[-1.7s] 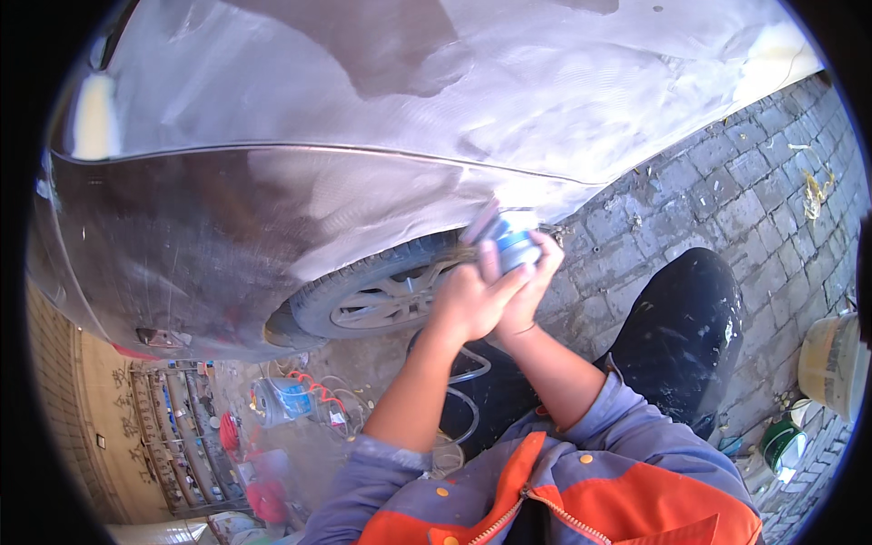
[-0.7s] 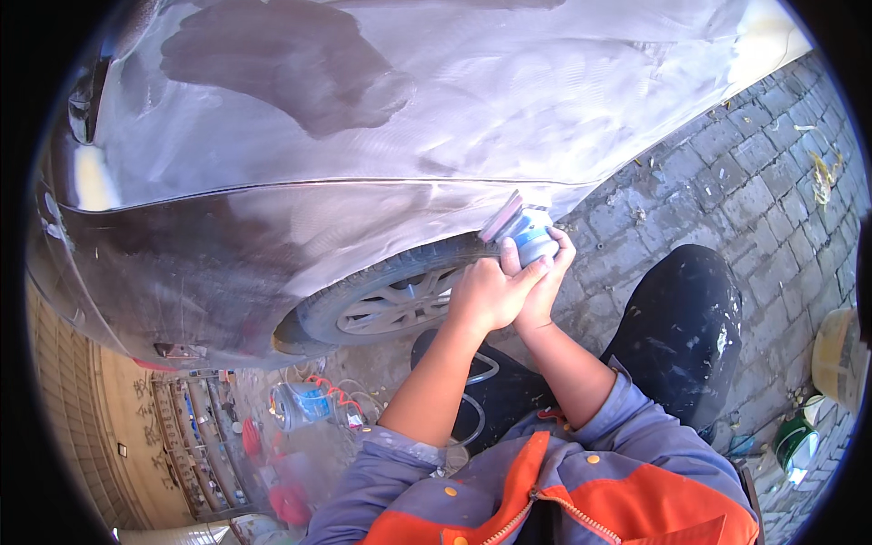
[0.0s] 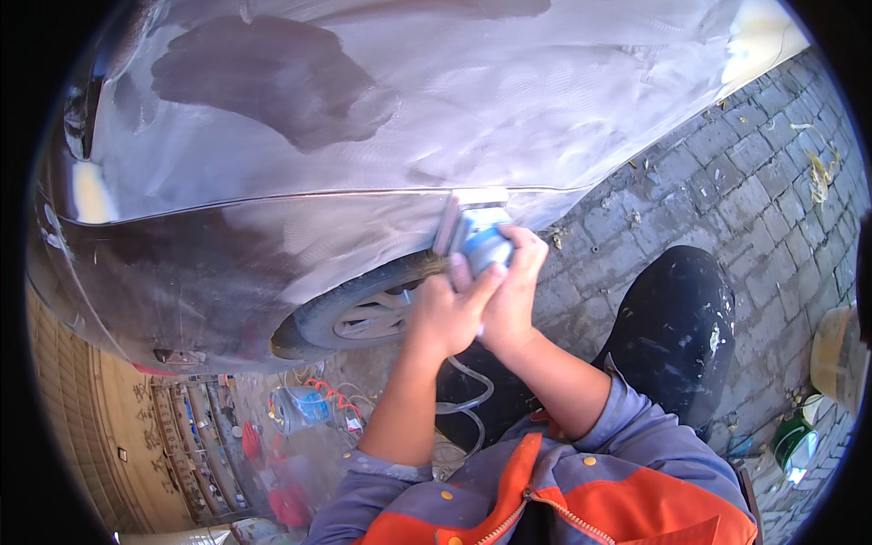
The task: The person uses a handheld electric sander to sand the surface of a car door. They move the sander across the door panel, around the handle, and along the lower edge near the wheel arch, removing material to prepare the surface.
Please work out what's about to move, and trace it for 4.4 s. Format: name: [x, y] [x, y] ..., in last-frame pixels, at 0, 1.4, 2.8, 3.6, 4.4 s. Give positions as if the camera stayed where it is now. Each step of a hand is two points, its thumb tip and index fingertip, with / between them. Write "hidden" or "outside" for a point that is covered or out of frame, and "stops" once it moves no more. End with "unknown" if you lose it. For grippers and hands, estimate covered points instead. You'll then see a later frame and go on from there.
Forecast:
blue handheld sander with rectangular pad: [476, 233] [347, 249] [291, 233] [321, 283] [342, 279]
left hand: [492, 272]/[468, 307] [358, 285]/[383, 300] [312, 302]/[390, 252] [338, 332]/[380, 266] [403, 313]/[396, 271]
right hand: [452, 264]/[501, 229] [322, 303]/[368, 225] [320, 285]/[274, 266] [358, 320]/[309, 314] [370, 321]/[324, 324]

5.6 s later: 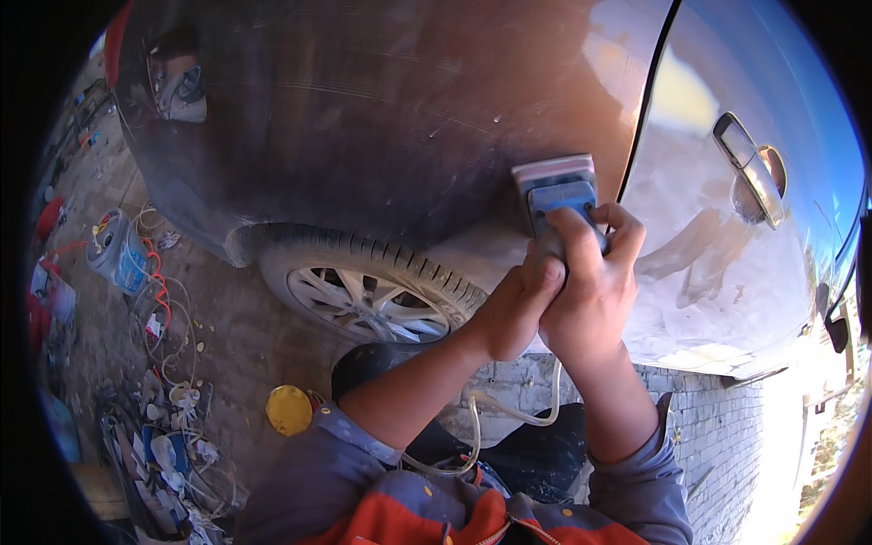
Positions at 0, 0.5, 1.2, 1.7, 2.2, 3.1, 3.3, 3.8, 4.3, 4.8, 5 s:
blue handheld sander with rectangular pad: [560, 203] [556, 204] [531, 219] [529, 202] [564, 120] [567, 102] [599, 33] [609, 18] [622, 8] [585, 2] [564, 43]
left hand: [545, 264]/[574, 241] [537, 263]/[568, 243] [510, 265]/[540, 258] [506, 255]/[543, 247] [550, 172]/[584, 176] [556, 133]/[595, 146] [603, 43]/[634, 92] [621, 19]/[637, 90] [635, 14]/[619, 99] [591, 1]/[599, 91] [547, 35]/[574, 98]
right hand: [542, 256]/[554, 216] [535, 264]/[544, 221] [511, 273]/[521, 229] [509, 261]/[517, 215] [558, 185]/[563, 134] [564, 159]/[576, 108] [601, 74]/[622, 31] [612, 49]/[637, 17] [611, 44]/[647, 22] [581, 44]/[616, 15] [548, 69]/[585, 38]

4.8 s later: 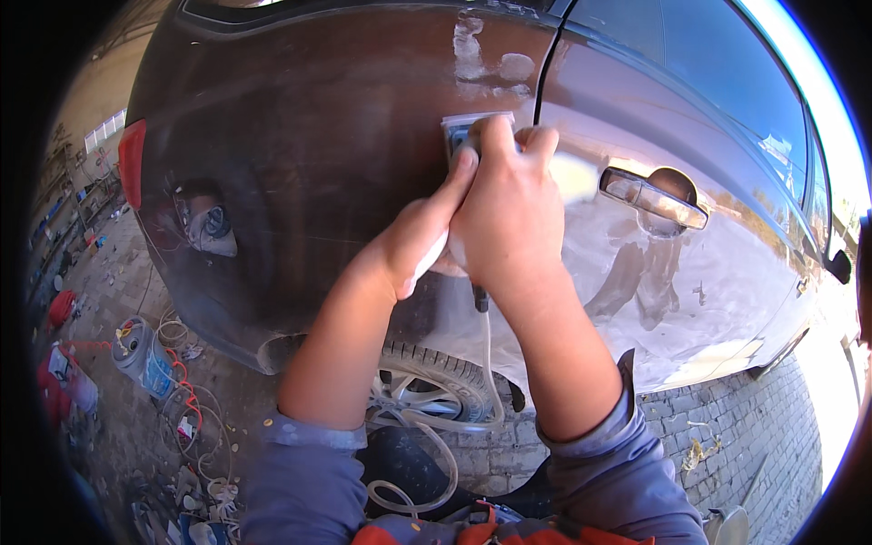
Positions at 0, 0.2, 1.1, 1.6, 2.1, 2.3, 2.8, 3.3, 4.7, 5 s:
blue handheld sander with rectangular pad: [474, 144] [469, 181] [474, 221] [467, 323] [503, 229] [508, 205] [519, 257] [507, 200] [529, 373] [475, 319]
left hand: [470, 153]/[508, 197] [452, 186]/[493, 209] [459, 246]/[502, 245] [458, 360]/[488, 359] [493, 257]/[523, 254] [500, 235]/[534, 235] [512, 285]/[534, 278] [464, 222]/[502, 229] [528, 403]/[504, 403] [457, 353]/[475, 342]
right hand: [478, 179]/[495, 146] [461, 205]/[479, 174] [462, 260]/[477, 223] [456, 362]/[463, 335] [494, 266]/[503, 234] [506, 245]/[512, 211] [507, 295]/[520, 259] [487, 239]/[497, 213] [511, 385]/[535, 373] [456, 356]/[469, 321]

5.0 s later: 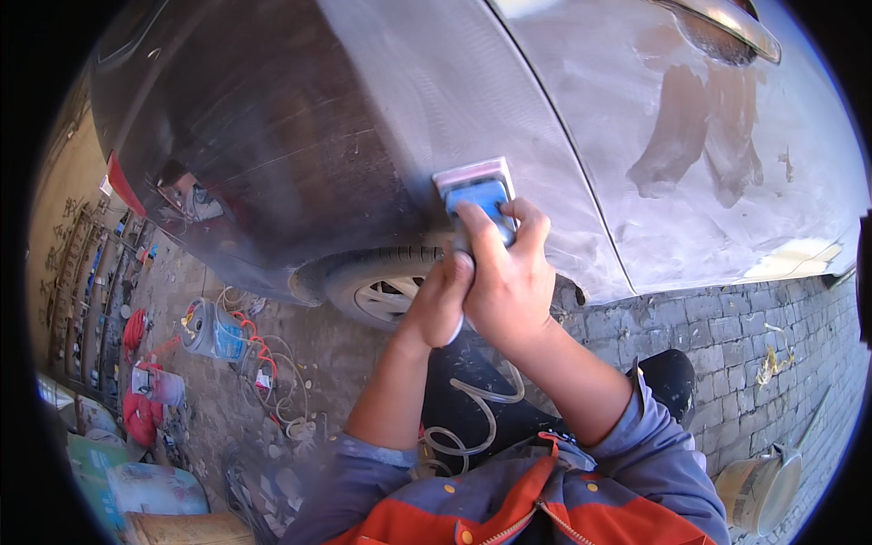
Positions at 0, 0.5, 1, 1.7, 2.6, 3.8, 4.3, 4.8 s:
blue handheld sander with rectangular pad: [477, 203] [462, 256] [468, 190] [333, 7] [473, 251] [532, 274] [464, 265] [473, 267]
left hand: [453, 253]/[492, 231] [442, 304]/[472, 281] [452, 231]/[485, 245] [324, 25]/[430, 49] [456, 302]/[491, 273] [526, 315]/[501, 321] [453, 316]/[456, 291] [461, 318]/[456, 303]
right hand: [461, 255]/[463, 207] [435, 298]/[447, 270] [432, 231]/[453, 194] [335, 53]/outside [456, 292]/[459, 268] [501, 292]/[534, 283] [437, 298]/[452, 281] [442, 294]/[462, 283]

